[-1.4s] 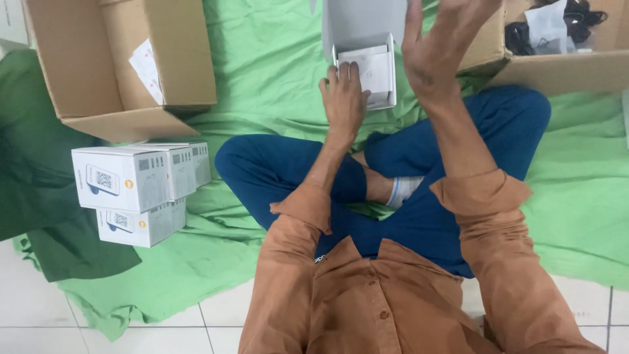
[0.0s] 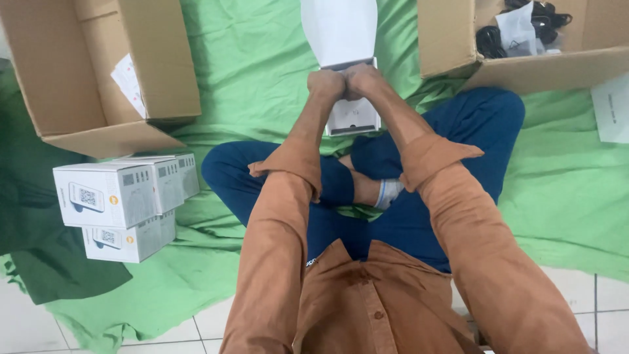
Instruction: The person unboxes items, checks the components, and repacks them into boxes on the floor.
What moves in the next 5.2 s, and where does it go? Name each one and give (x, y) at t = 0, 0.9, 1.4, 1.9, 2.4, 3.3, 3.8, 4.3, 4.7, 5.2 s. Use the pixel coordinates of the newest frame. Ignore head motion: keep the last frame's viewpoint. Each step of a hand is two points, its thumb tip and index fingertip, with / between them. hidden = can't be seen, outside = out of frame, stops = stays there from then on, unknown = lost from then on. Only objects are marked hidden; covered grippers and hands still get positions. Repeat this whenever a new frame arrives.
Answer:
white Jio product box: (352, 96) (347, 99) (344, 103) (340, 106) (338, 108) (337, 111) (335, 100) (330, 110) (338, 97) (345, 114)
plastic-wrapped charger and cable: hidden (365, 82) (504, 40) (482, 54) stops
left hand: (337, 88)/(336, 88) (346, 89)/(355, 68) (477, 60)/(490, 28) (325, 116)/(302, 73) (321, 120)/(315, 97) (331, 127)/(307, 74) (295, 66)/(270, 54) (296, 91)/(287, 73) (307, 107)/(305, 90) (300, 116)/(308, 85)
right hand: (347, 104)/(349, 91) (363, 96)/(363, 69) (489, 42)/(497, 27) (347, 107)/(378, 56) (348, 109)/(353, 87) (357, 124)/(340, 84) (362, 55)/(368, 27) (355, 90)/(362, 37) (355, 108)/(361, 60) (381, 123)/(356, 83)

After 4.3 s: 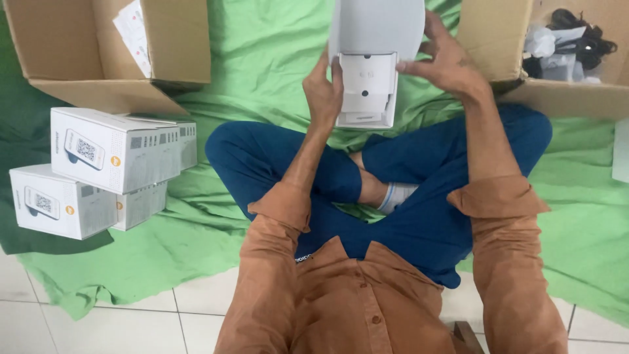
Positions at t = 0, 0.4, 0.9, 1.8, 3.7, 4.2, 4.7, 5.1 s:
white Jio product box: (368, 85) (378, 71) (380, 92) (398, 48) hidden hidden hidden hidden
cardboard carton of cables and adapters: (550, 51) (550, 51) (550, 51) (550, 51) (550, 51) (550, 51) (566, 28) (558, 28)
left hand: (337, 56)/(332, 34) (343, 76)/(346, 57) (333, 86)/(349, 52) (364, 65)/(361, 20) unknown
right hand: (402, 67)/(423, 8) (396, 86)/(417, 34) (418, 108)/(404, 59) (427, 78)/(434, 19) unknown

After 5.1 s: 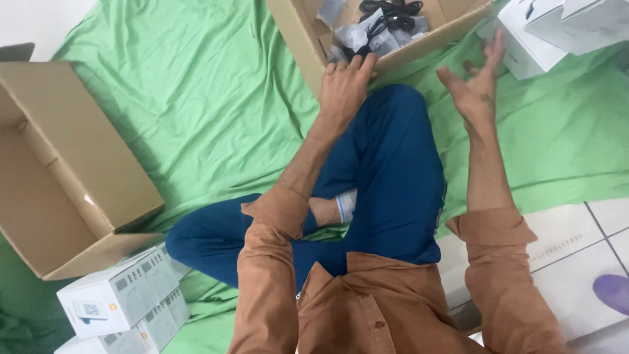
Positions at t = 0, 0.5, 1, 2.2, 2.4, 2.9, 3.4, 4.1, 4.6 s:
white Jio product box: (108, 300) (108, 300) (108, 300) (131, 198) (232, 135) (275, 122) (263, 129) (276, 140) (269, 147)
cardboard carton of cables and adapters: (374, 25) (384, 30) (328, 61) stops
left hand: (374, 74)/(372, 63) (379, 84)/(379, 75) (261, 197)/(238, 182) (117, 214)/(105, 213) (197, 150)/(217, 144) (261, 141)/(263, 136) (267, 163)/(270, 161) (299, 190)/(306, 180) (300, 177)/(295, 171)
right hand: (443, 73)/(501, 36) (420, 52)/(479, 22) (376, 86)/(415, 56) (152, 187)/(156, 148) (236, 124)/(239, 99) (286, 123)/(289, 92) (275, 115)/(282, 93) (311, 211)/(258, 177) (278, 191)/(258, 173)

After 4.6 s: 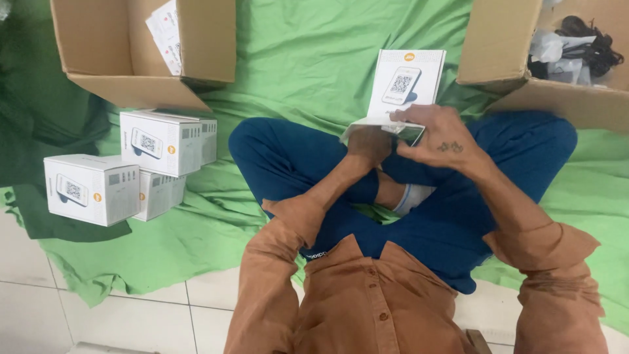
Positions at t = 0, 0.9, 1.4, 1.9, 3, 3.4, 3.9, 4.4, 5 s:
left hand: (389, 139)/(387, 130) (394, 132)/(379, 99) (395, 132)/(378, 105) (396, 129)/(383, 113) (399, 125)/(385, 114) (400, 113)/(384, 126) (380, 94)/(381, 74) (388, 59)/(390, 57) (386, 61)/(392, 48)
right hand: (402, 141)/(396, 111) (391, 104)/(398, 63) (391, 107)/(400, 69) (399, 82)/(407, 76) (404, 88)/(394, 78) (407, 97)/(396, 89) (395, 86)/(381, 84) (413, 86)/(397, 84) (401, 81)/(397, 70)

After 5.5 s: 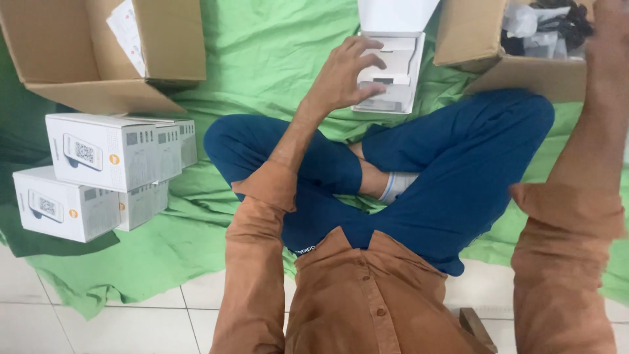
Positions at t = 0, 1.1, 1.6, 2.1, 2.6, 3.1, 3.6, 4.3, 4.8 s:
white Jio product box: (388, 73) (383, 53) (373, 64) (381, 72) (380, 82) (370, 83) (381, 60) (398, 52) (395, 49)
left hand: (377, 78)/(377, 60) (355, 21)/outside (349, 40)/(343, 13) (358, 70)/(350, 49) (332, 90)/(344, 57) (352, 93)/(340, 62) (341, 56)/(342, 40) (367, 57)/(366, 22) (363, 33)/(364, 10)
right hand: (602, 24)/(590, 24) (402, 31)/outside (412, 31)/(418, 3) (403, 73)/(414, 33) (405, 93)/(406, 52) (407, 110)/(386, 59) (421, 84)/(416, 39) (422, 79)/(436, 32) (417, 78)/(433, 24)

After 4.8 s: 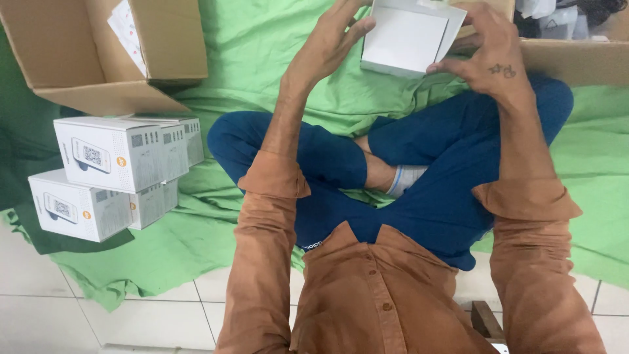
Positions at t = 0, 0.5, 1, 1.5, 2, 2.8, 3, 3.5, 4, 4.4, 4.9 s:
white Jio product box: (406, 37) (404, 42) (591, 119) hidden hidden hidden hidden hidden hidden hidden hidden
white Jio product box: (108, 154) (108, 154) (108, 154) (108, 154) (108, 154) (108, 154) (117, 144) (253, 54) (357, 57) (355, 59) (373, 71)
cardboard carton of cables and adapters: (555, 29) (555, 29) (555, 29) outside outside outside stops
left hand: (371, 22)/outside (374, 56)/(374, 35) (519, 148)/(569, 101) outside (564, 66)/(627, 14) (120, 230)/(99, 228) (138, 179)/(127, 170) (166, 128)/(142, 107) (325, 78)/(335, 76) (344, 105)/(343, 97) (390, 108)/(382, 73)
right hand: (431, 66)/(448, 7) (413, 73)/(435, 28) (513, 185)/(625, 136) unknown

